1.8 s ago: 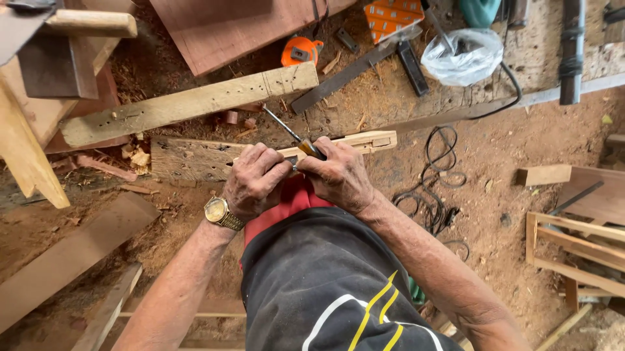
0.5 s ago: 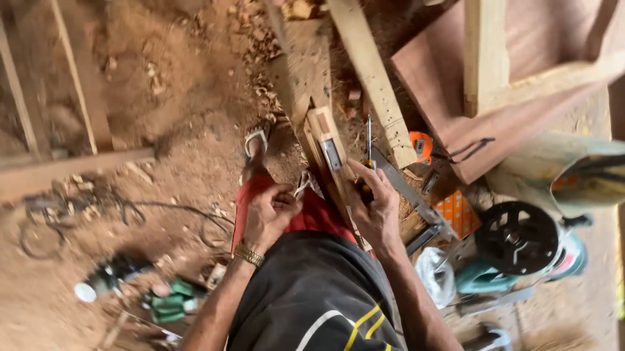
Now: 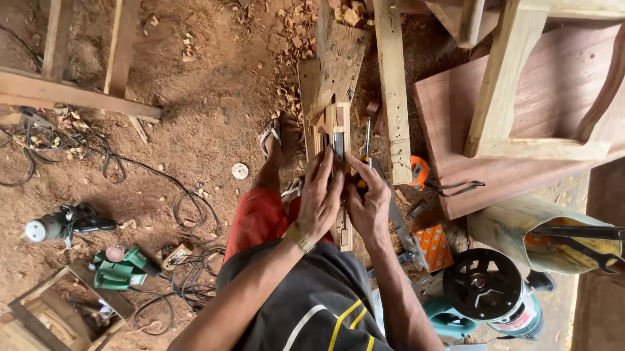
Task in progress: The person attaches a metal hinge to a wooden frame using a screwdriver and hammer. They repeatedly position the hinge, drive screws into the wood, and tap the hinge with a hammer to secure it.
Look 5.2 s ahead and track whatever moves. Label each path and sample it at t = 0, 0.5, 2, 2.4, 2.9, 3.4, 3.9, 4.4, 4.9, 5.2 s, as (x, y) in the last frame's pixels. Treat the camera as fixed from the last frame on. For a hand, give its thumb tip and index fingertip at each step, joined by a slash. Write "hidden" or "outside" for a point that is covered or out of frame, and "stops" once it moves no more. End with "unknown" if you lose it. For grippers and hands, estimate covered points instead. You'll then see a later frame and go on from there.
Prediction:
yellow and black screwdriver: (367, 156) (368, 158) (372, 115) (357, 103) (389, 162) (362, 190) (372, 187) (373, 190) (366, 193) (365, 192)
metal hinge: (338, 146) (336, 147) (327, 128) (330, 131) (334, 136) (340, 137) (339, 144) stops
left hand: (337, 173)/(328, 146) (339, 167)/(330, 133) (331, 158)/(320, 146) (327, 155)/(318, 138) (337, 150)/(330, 152) (332, 142)/(331, 142) (331, 143)/(321, 147) (342, 144)/(330, 144) (335, 149)/(327, 150) (338, 157)/(329, 142)
right hand: (351, 187)/(348, 155) (354, 186)/(348, 154) (339, 141)/(351, 139) (331, 128)/(336, 125) (382, 181)/(399, 163) (364, 216)/(373, 189) (370, 213)/(381, 186) (372, 214)/(380, 190) (368, 213)/(372, 192) (368, 213)/(372, 192)

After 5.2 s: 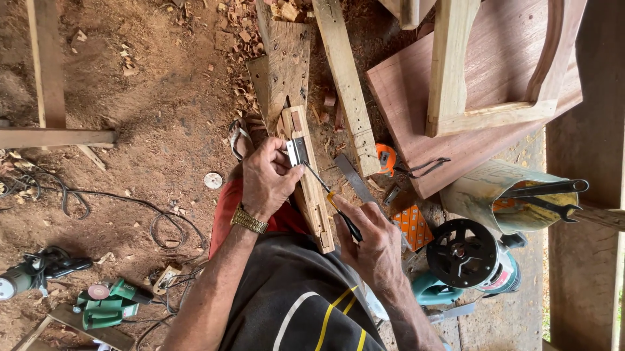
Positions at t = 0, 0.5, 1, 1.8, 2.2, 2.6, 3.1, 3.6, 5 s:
yellow and black screwdriver: (332, 198) (328, 179) (303, 164) (305, 153) (309, 160) (306, 163) (299, 156) (310, 155) (334, 170)
metal hinge: (297, 151) (298, 150) (293, 150) (283, 141) stops
left hand: (301, 163)/(289, 150) (299, 163)/(296, 166) (294, 162)/(287, 167) (283, 155)/(275, 157) (282, 153)/(272, 156) stops
right hand: (339, 219)/(338, 197) (332, 199)/(327, 184) (322, 191)/(314, 181) (317, 179)/(308, 152) (318, 173)/(319, 160) (313, 186)/(308, 166) (304, 178)/(309, 149) (309, 164)/(312, 151) (333, 182)/(350, 182)

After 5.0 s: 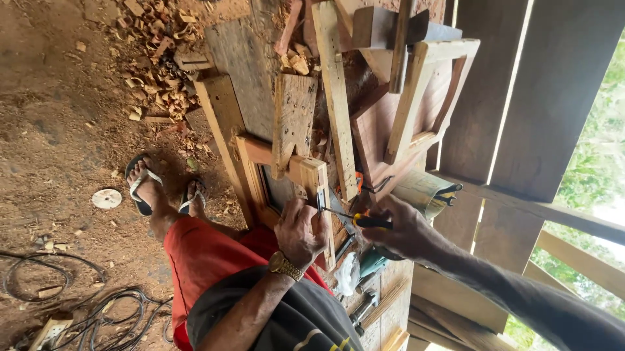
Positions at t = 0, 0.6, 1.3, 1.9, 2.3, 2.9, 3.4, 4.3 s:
right hand: (368, 232)/(372, 226) (357, 232)/(354, 220) (361, 227)/(360, 220) (359, 225)/(356, 212) (365, 235)/(351, 219) (354, 238)/(353, 218) (361, 223)/(357, 220) (361, 233)/(357, 225)

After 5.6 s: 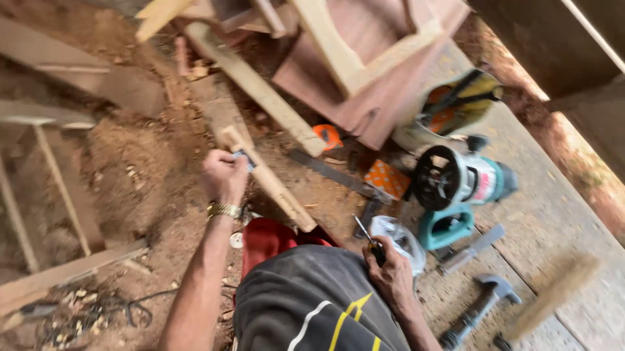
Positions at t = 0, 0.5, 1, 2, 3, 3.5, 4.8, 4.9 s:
yellow and black screwdriver: (372, 244) (415, 253) (408, 242) (455, 257) (353, 198) (345, 173) (345, 190) (345, 190)
metal hinge: hidden hidden hidden hidden (315, 228) (287, 207) (284, 212) (283, 207)
left hand: (240, 156)/(232, 160) (239, 154)/(231, 163) (279, 163)/(269, 163) (365, 194)/(369, 175) (317, 233)/(320, 232) (287, 210)/(285, 208) (287, 211)/(280, 210) (286, 206)/(278, 207)
right hand: (366, 250)/(375, 241) (416, 255)/(417, 249) (407, 248)/(416, 237) (451, 262)/(465, 248) (348, 218)/(362, 201) (351, 195)/(354, 178) (301, 219)/(309, 217) (297, 217)/(307, 214)

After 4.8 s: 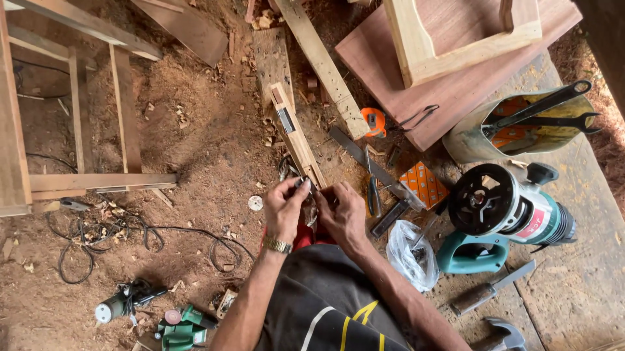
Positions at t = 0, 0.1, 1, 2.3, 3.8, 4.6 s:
metal hinge: (304, 183) (304, 177) (308, 179) (308, 179) (304, 169) (302, 172)
right hand: (318, 194)/(327, 195) (315, 191)/(325, 191) (350, 198)/(356, 186) (424, 269)/(429, 268) (311, 170)/(310, 162) (317, 177)/(304, 161)

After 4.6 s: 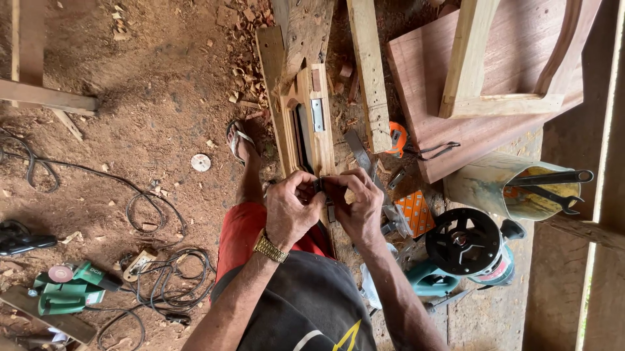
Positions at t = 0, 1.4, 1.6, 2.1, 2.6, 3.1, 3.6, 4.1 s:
right hand: (335, 197)/(330, 177) (327, 193)/(338, 186) (354, 212)/(375, 192) (390, 286)/(395, 281) (387, 283)/(389, 283) (409, 295)/(405, 293) (343, 217)/(337, 208) (338, 212)/(338, 207)

